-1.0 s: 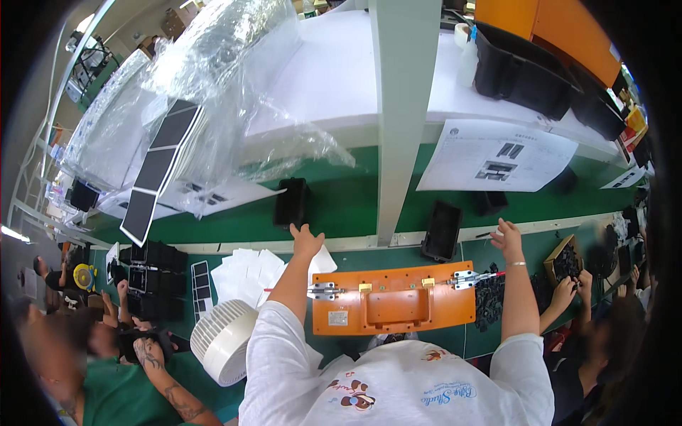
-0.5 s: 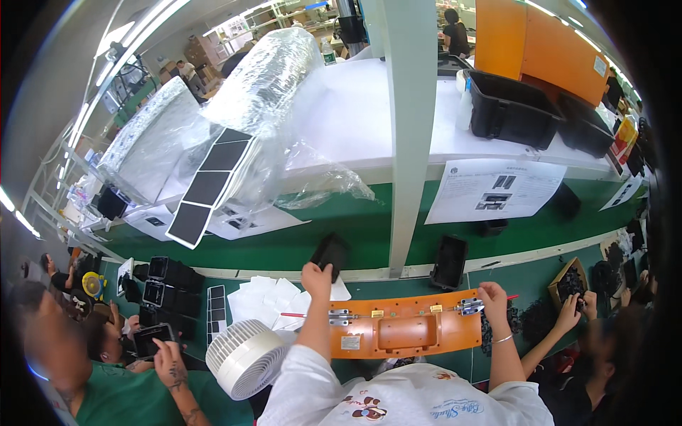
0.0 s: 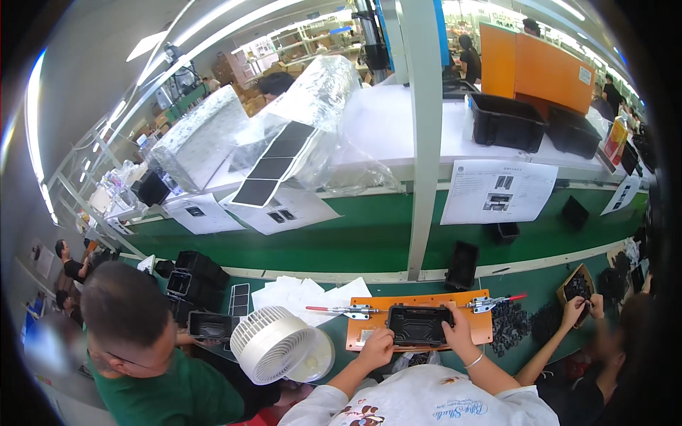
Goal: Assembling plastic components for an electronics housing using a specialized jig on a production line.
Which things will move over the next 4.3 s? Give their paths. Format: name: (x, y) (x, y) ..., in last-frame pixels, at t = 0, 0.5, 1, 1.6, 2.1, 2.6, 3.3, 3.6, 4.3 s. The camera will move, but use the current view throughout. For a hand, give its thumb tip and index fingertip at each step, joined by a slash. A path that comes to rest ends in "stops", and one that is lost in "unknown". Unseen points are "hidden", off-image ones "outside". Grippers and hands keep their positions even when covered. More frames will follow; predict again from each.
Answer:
small black plastic clips: hidden hidden hidden hidden hidden hidden hidden (507, 326) (432, 330)
left hand: (394, 345)/(387, 346) (401, 338)/(394, 335) (399, 343)/(397, 339) outside/(89, 409) unknown

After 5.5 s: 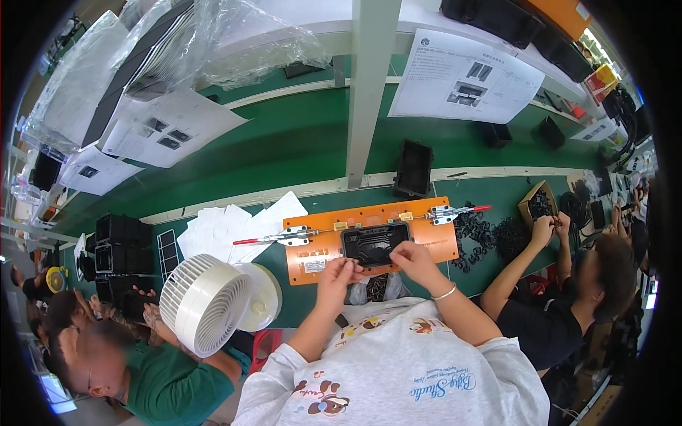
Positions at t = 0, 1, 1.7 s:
small black plastic clips: (390, 257) (363, 252) (399, 214)
left hand: (353, 264)/(359, 263) (341, 272)/(351, 270) (348, 265)/(351, 256)
right hand: (391, 259)/(393, 261) (368, 257)/(364, 247) (400, 217)/(401, 213)

